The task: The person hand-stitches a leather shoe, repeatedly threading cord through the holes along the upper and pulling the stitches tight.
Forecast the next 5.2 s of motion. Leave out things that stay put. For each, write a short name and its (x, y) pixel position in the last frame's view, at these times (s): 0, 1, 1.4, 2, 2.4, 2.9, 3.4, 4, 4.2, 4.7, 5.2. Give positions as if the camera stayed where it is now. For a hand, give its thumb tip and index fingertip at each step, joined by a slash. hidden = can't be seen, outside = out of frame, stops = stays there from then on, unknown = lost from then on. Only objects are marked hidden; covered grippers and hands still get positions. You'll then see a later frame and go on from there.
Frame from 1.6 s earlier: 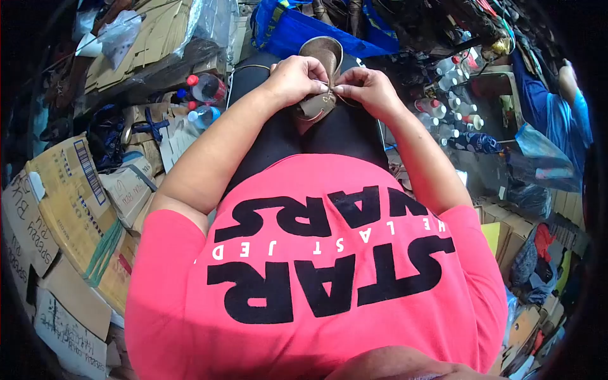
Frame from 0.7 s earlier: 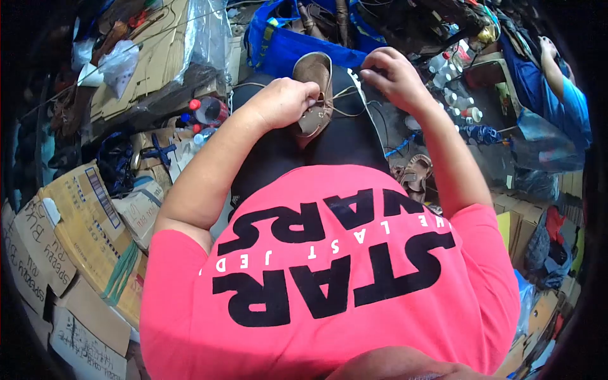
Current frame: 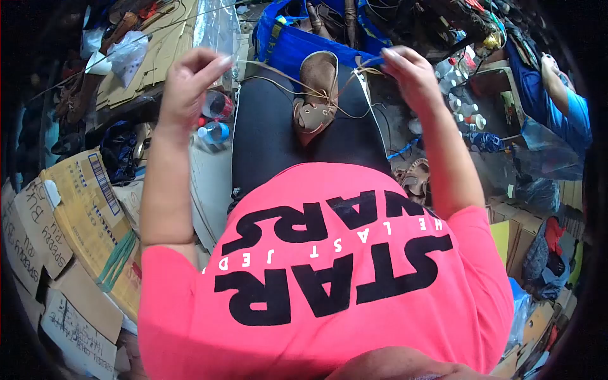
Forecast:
tan stitching cord: (325, 95) (343, 106) (338, 103) (349, 101) (350, 97) (343, 96) (340, 96) (332, 96) (330, 96) (308, 93) (327, 99)
left hand: (221, 61)/(225, 62) (294, 114)/(296, 97) (171, 106)/(166, 101) (334, 79)/(323, 64) (336, 94)/(332, 89) (334, 92)/(330, 89) (332, 89)/(329, 88) (327, 95)/(334, 92) (323, 96)/(334, 92) (253, 36)/(257, 2) (289, 110)/(295, 100)
right hand: (389, 51)/(382, 54) (374, 124)/(375, 108) (428, 129)/(430, 119) (419, 114)/(415, 106) (356, 93)/(352, 88) (352, 97)/(347, 92) (353, 99)/(348, 93) (347, 103)/(339, 98) (350, 103)/(338, 100) (342, 97)/(338, 98) (343, 89)/(343, 91)

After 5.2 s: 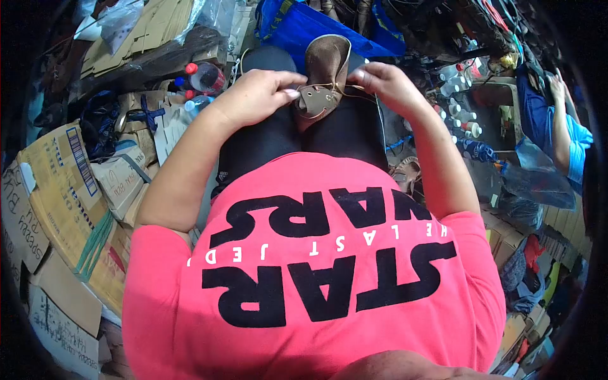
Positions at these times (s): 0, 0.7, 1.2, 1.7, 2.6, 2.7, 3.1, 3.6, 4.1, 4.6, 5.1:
brown leather shoe upper: (322, 82) (322, 82) (322, 82) (322, 82) (326, 71) (326, 66) (340, 82) (323, 93) (325, 95) (322, 88) (324, 87)
tan stitching cord: (337, 87) (334, 80) (333, 83) (347, 100) (347, 100) (347, 100) (347, 100) (336, 99) (347, 102) (339, 91) (342, 92)
left hand: (291, 93)/(298, 83) (238, 19)/(231, 44) (212, 40)/(216, 58) (94, 103)/(104, 60) (308, 128)/(301, 89) (322, 133)/(316, 95) (321, 119)/(315, 105) (337, 74)/(338, 55) (350, 83)/(352, 60) (342, 78)/(345, 70) (335, 80)/(344, 80)
right hand: (352, 79)/(351, 80) (410, 65)/(404, 85) (418, 87)/(406, 99) (362, 48)/(362, 19) (341, 63)/(339, 32) (339, 64)/(341, 37) (352, 69)/(355, 71) (345, 98)/(362, 91) (357, 114)/(372, 117) (366, 102)/(359, 91) (368, 102)/(360, 93)

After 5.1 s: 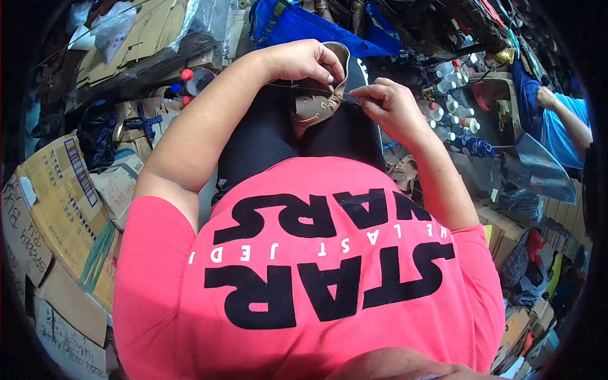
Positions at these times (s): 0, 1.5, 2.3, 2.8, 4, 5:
left hand: (331, 82)/(340, 83) (285, 90)/(301, 83) (302, 85)/(315, 82) (307, 87)/(319, 84) (319, 92)/(319, 88) (317, 85)/(317, 82)
right hand: (365, 104)/(356, 95) (351, 108)/(343, 96) (362, 98)/(344, 90) (359, 97)/(344, 89) (343, 99)/(339, 88) (383, 65)/(385, 62)

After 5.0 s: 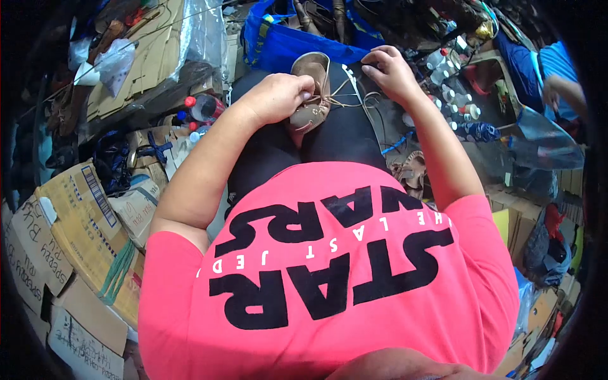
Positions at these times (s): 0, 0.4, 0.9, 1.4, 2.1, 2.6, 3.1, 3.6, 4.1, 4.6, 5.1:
brown leather shoe upper: (313, 96) (307, 95) (315, 99) (315, 99) (315, 99) (315, 99) (326, 98) (326, 97) (325, 99) (323, 100) (325, 94)
tan stitching cord: (332, 98) (318, 99) (324, 111) (339, 108) (334, 98) (346, 96) (351, 96) (345, 95) (339, 97) stops
left hand: (305, 95)/(306, 92) (286, 99)/(288, 95) (284, 60)/(297, 75) unknown
right hand: (366, 65)/(368, 62) (343, 97)/(341, 95) (365, 30)/(350, 43) (477, 154)/(477, 150) (375, 110)/(377, 109) (432, 130)/(429, 124) (363, 95)/(359, 89) (354, 103)/(351, 95) (358, 102)/(347, 99) (350, 101)/(345, 100) (353, 116)/(359, 106)

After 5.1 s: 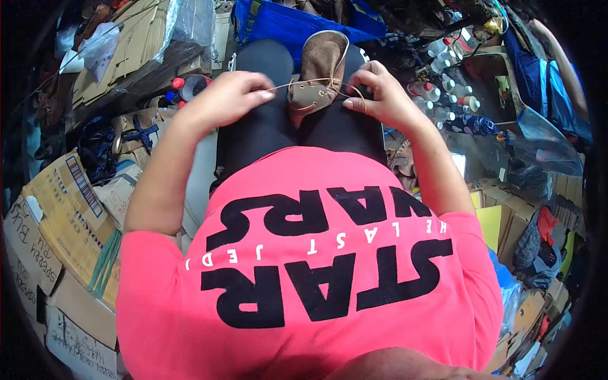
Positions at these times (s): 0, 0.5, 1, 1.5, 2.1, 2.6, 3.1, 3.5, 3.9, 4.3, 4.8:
tan stitching cord: (329, 82) (331, 79) (335, 80) (333, 84) (250, 62) (345, 84) (338, 83) (332, 76) (333, 68) (322, 73) (327, 73)
left hand: (269, 96)/(269, 92) (233, 7)/(235, 31) (209, 38)/(212, 46) (316, 106)/(311, 86) (342, 67)/(342, 45) (336, 62)/(335, 42) (327, 66)/(332, 63) (329, 66)/(335, 63) (324, 69)/(335, 62) (280, 75)/(300, 66) (304, 74)/(313, 68)
right hand: (347, 100)/(354, 90) (408, 47)/(394, 53) (409, 97)/(405, 88) (344, 63)/(358, 62) (332, 85)/(344, 84) (371, 100)/(375, 106) (359, 84)/(348, 75) (352, 81)/(342, 73) (339, 79)/(335, 73) (346, 94)/(334, 82) (357, 82)/(338, 73)

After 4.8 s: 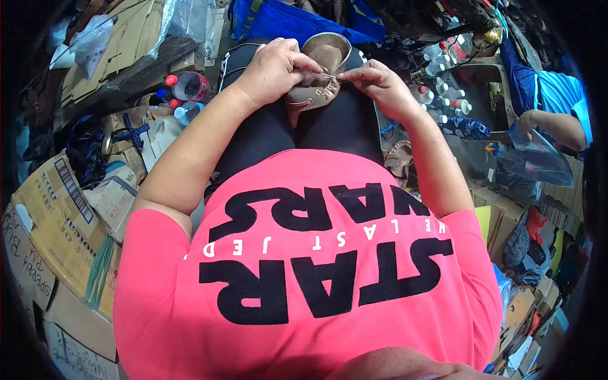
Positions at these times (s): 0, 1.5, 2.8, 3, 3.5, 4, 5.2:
tan stitching cord: (331, 76) (329, 75) (347, 77) (341, 76) (332, 75) stops
left hand: (307, 76)/(317, 71) (310, 79)/(317, 69) (323, 76)/(323, 70) (319, 76)/(320, 71) (197, 54)/(198, 55) (200, 71)/(198, 63) (263, 51)/(264, 20)
right hand: (359, 86)/(341, 77) (344, 86)/(338, 71) (392, 59)/(396, 55) (360, 78)/(362, 73) (415, 76)/(411, 80) (394, 108)/(389, 95) (413, 93)/(412, 82)

